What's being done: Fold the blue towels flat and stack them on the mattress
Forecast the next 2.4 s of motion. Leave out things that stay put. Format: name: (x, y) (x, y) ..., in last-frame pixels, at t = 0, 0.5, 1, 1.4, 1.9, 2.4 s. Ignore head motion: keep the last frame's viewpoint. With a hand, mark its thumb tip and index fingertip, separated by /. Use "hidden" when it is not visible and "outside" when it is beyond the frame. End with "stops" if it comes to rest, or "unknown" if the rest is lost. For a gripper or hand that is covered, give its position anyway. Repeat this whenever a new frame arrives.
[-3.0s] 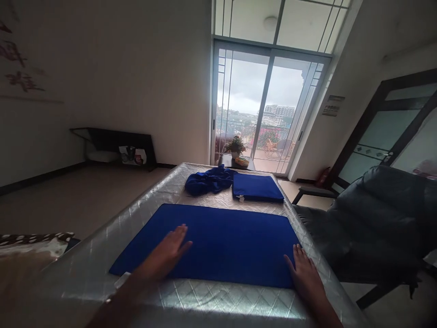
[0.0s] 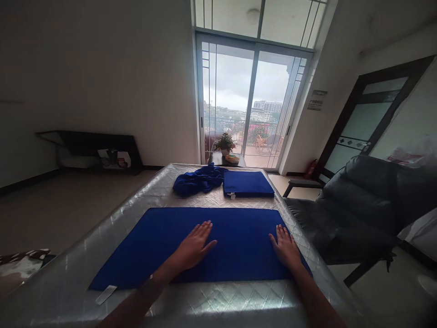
left hand: (213, 242)/(212, 224) (187, 239)/(182, 225) unknown
right hand: (271, 236)/(278, 226) (272, 236)/(278, 226) (271, 237)/(278, 226) (256, 231)/(263, 222) (216, 224)/(223, 215) (264, 220)/(271, 213)

